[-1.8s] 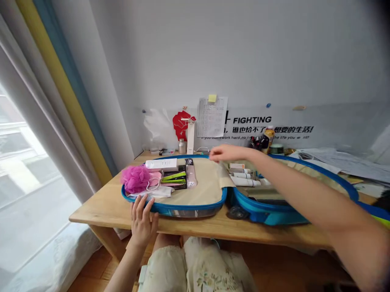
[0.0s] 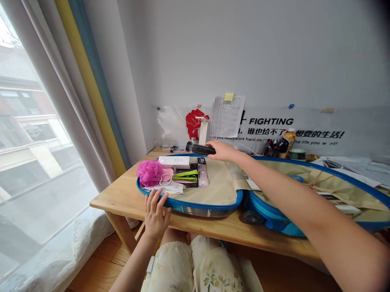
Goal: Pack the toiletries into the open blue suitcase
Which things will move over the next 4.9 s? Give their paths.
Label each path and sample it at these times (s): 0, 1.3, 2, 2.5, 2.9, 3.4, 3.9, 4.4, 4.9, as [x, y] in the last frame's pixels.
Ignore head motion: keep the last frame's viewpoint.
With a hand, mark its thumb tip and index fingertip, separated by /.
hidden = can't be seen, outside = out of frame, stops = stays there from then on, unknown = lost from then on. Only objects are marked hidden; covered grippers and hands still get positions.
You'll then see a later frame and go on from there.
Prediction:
black hair styler: [201, 148] [187, 155] [190, 156] stops
eyeshadow palette: [338, 203] [338, 203] [338, 203] [335, 204] [324, 198] [229, 159] [175, 177] [165, 178] [171, 176]
right hand: [209, 156]/[204, 146] [194, 163]/[184, 148] [288, 183]/[281, 182] [310, 202]/[309, 189] [315, 204]/[310, 186] [232, 170]/[227, 149] [177, 188]/[174, 172] [161, 185]/[163, 178] [242, 151]/[240, 152]

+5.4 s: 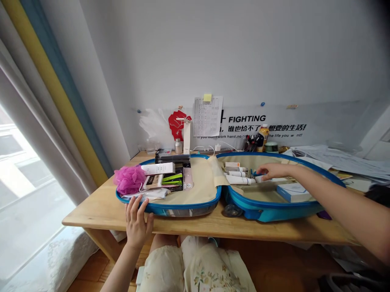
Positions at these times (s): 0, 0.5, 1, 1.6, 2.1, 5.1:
blue and white box: [293, 192] [290, 192] [236, 192] [181, 191] stops
right hand: [266, 182]/[261, 178] [309, 201]/[283, 189] unknown

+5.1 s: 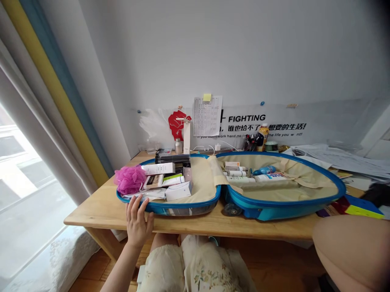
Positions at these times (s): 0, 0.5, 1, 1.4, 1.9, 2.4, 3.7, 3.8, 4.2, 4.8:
toothpaste tube: [271, 178] [271, 178] [271, 178] [264, 177] [264, 166] [218, 154] [190, 177] stops
blue bottle: [264, 170] [264, 170] [264, 170] [264, 170] [264, 170] [264, 170] [264, 170] [264, 170] [264, 170] [257, 176]

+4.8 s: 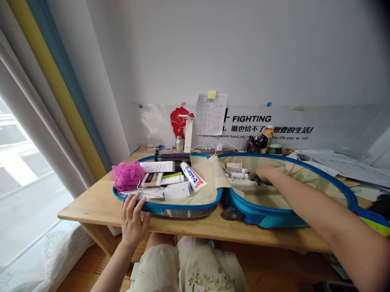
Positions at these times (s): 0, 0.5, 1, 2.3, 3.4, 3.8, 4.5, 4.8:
blue bottle: [263, 180] [219, 154] [199, 171] stops
small white bottle with dark band: [239, 175] [239, 175] [239, 175] [239, 175] [213, 154] [173, 182] stops
right hand: [246, 165]/[248, 161] [217, 142]/[218, 145] [190, 165]/[193, 164] [235, 173]/[235, 170] [216, 157]/[212, 152] [176, 183]/[175, 180] [235, 178]/[235, 172] [233, 176]/[236, 173]

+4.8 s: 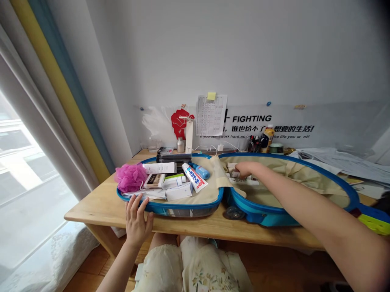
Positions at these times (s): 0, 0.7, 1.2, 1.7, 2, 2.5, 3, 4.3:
small white bottle: [238, 174] [174, 171] [172, 176] stops
slim white and orange box: [232, 165] [232, 165] [232, 165] [232, 165] [233, 165] [204, 170] [202, 187] [203, 187]
beige cosmetic tube: [236, 170] [236, 170] [236, 170] [236, 170] [236, 170] [236, 170] hidden [233, 149]
right hand: [234, 176]/[237, 173] [179, 171]/[174, 169] [207, 149]/[203, 150] [235, 170]/[233, 165] [232, 167]/[233, 164] [212, 171]/[207, 168] [203, 179]/[202, 180] [237, 155]/[230, 150]

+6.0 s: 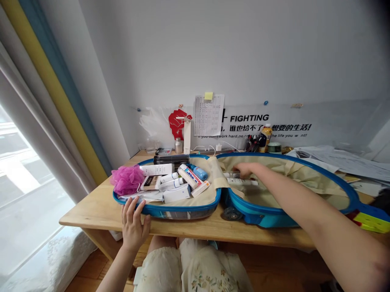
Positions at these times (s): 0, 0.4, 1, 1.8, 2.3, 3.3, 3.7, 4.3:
clear spray bottle: [234, 174] [217, 149] [182, 198] stops
pale green bottle with white cap: [243, 182] [243, 182] [243, 181] [242, 179] [184, 173] [164, 187] stops
right hand: [233, 175]/[233, 172] [224, 154]/[218, 149] [195, 188]/[188, 185] [236, 181]/[237, 178] [192, 176]/[182, 168] [235, 168]/[243, 166] [245, 179]/[247, 181] [234, 167]/[236, 166]

